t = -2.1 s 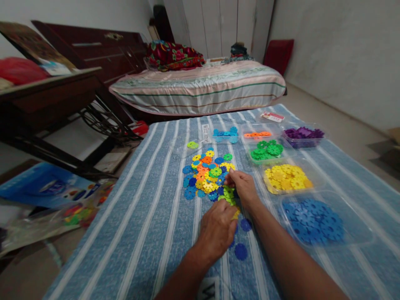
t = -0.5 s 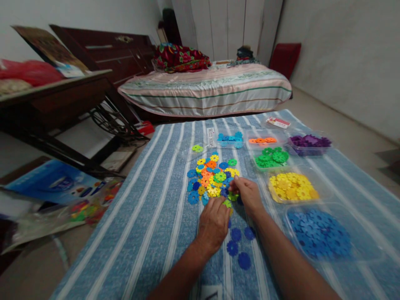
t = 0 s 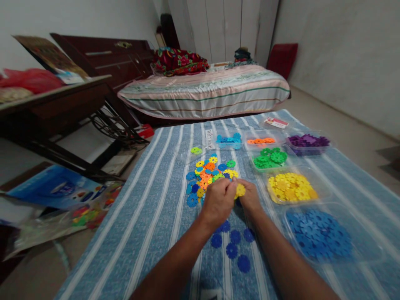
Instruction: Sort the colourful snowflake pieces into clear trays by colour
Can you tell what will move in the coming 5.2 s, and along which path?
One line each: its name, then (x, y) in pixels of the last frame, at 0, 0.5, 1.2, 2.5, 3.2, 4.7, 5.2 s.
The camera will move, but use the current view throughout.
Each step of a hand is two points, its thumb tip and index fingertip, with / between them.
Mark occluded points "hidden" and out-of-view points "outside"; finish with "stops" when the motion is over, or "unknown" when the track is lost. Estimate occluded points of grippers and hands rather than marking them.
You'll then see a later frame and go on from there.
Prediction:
dark blue snowflake piece: hidden (216, 229) (216, 229) (229, 228) (234, 231) (181, 156) (185, 157)
left hand: (236, 182)/(235, 196) (239, 182)/(243, 187) (216, 240)/(214, 231) (229, 234)/(231, 229) (236, 243)/(237, 228) (186, 159)/(189, 155) (193, 152)/(195, 152)
right hand: (232, 178)/(229, 188) (229, 182)/(228, 193) (228, 182)/(228, 195) (227, 183)/(228, 197) (227, 184)/(228, 198) (224, 187)/(228, 201) (225, 188)/(228, 201)

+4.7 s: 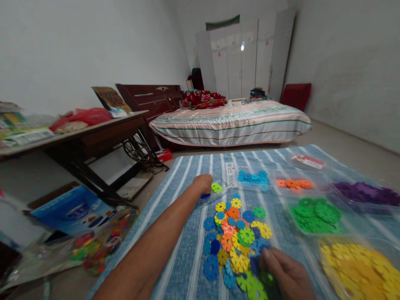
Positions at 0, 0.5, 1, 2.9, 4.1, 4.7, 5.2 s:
lime green snowflake piece: (267, 277) (267, 277) (267, 277) (267, 277) (274, 275) (271, 267) (269, 280)
left hand: (208, 195)/(211, 190) (216, 187)/(218, 187) (240, 246)/(236, 255) (219, 179)/(219, 180) (272, 290)/(272, 275) (269, 286)/(270, 290) (269, 295)/(267, 295)
right hand: (263, 253)/(266, 275) (263, 254)/(267, 276) (273, 243)/(269, 263) (270, 243)/(267, 266) (282, 238)/(273, 248) stops

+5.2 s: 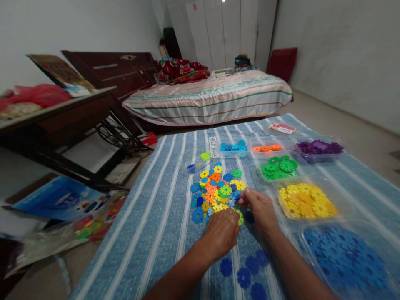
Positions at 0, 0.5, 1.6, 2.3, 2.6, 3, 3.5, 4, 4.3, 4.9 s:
dark blue snowflake piece: (228, 239) (228, 239) (228, 239) (228, 239) (228, 239) (228, 239) (232, 233) (230, 243) (231, 243) (208, 207)
dark blue snowflake piece: hidden hidden (229, 229) (229, 229) (229, 229) (229, 229) (233, 231) (230, 241) (231, 242) (208, 206)
lime green snowflake piece: (238, 217) (238, 221) (201, 155) (205, 157) stops
left hand: (238, 226)/(237, 227) (236, 228)/(237, 216) (198, 155)/(195, 158) (197, 156)/(197, 160) (213, 219)/(210, 227) (227, 242)/(225, 234) (233, 243)/(232, 233) (227, 254)/(229, 242) (230, 252)/(229, 243) (207, 210)/(208, 211)
right hand: (245, 188)/(240, 198) (242, 191)/(239, 201) (240, 192)/(237, 207) (239, 191)/(237, 207) (240, 191)/(237, 204) (240, 191)/(237, 203) (240, 191)/(237, 203) (239, 191)/(237, 205) stops

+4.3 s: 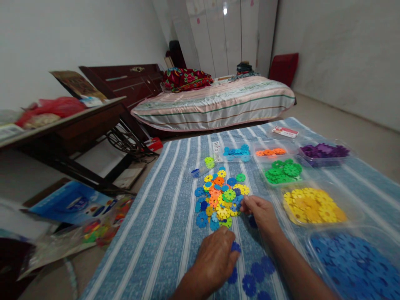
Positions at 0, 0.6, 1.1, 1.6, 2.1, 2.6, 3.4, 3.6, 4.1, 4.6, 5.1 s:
dark blue snowflake piece: (236, 248) (212, 210) (196, 167) (199, 172) (199, 172) hidden hidden hidden hidden hidden hidden
dark blue snowflake piece: (236, 247) (213, 209) (196, 167) hidden hidden hidden hidden hidden hidden hidden hidden
dark blue snowflake piece: (233, 276) (233, 276) (233, 276) (233, 276) (233, 276) (233, 269) hidden hidden hidden (231, 247) (209, 205)
dark blue snowflake piece: (249, 285) (249, 285) (249, 285) (249, 285) (249, 285) (249, 285) (249, 284) (250, 285) (253, 290) (232, 247) (210, 205)
left hand: (235, 257)/(234, 248) (211, 213)/(212, 215) (195, 169)/(197, 169) (195, 167)/(197, 169) (223, 267)/(221, 262) (234, 278)/(232, 275) outside/(246, 280) outside/(248, 284) outside/(251, 297) (231, 250)/(229, 256) (208, 208)/(210, 211)

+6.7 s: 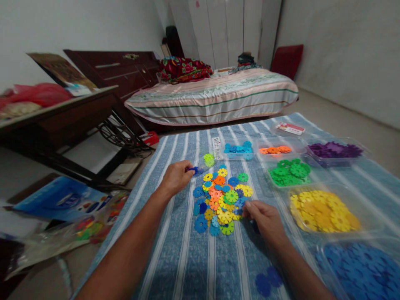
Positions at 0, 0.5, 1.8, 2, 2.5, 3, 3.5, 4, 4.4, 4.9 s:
dark blue snowflake piece: (263, 285) (263, 285) (266, 282) (266, 283) (276, 274) (278, 278) (270, 276) (188, 167) (194, 166) (197, 165)
dark blue snowflake piece: (274, 277) (274, 277) (274, 277) (274, 277) (279, 278) (280, 280) (271, 278) (189, 169) (194, 168) (193, 168)
left hand: (193, 172)/(194, 174) (192, 165)/(194, 165) (265, 295)/(263, 282) (263, 293)/(264, 284) (277, 284)/(277, 277) (277, 292)/(275, 280) (270, 282)/(270, 281) (189, 170)/(190, 170) (193, 164)/(196, 164) (188, 160)/(191, 161)

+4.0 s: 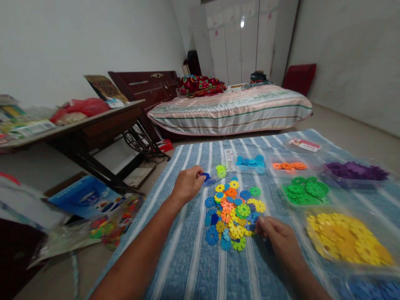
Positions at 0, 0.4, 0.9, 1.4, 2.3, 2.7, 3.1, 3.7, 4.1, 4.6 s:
left hand: (205, 178)/(206, 178) (207, 173)/(210, 173) (203, 168)/(205, 169) (224, 214)/(224, 220) outside outside (269, 251)/(272, 253) (274, 256)/(272, 243) (274, 254)/(274, 253) (268, 255)/(267, 255)
right hand: (259, 217)/(259, 235) (259, 216)/(258, 235) (259, 215)/(258, 234) (260, 215)/(258, 233) (267, 210)/(261, 222) (270, 209)/(263, 219) (272, 207)/(264, 218) (269, 210)/(263, 219) (267, 210)/(263, 221) (265, 212)/(261, 223)

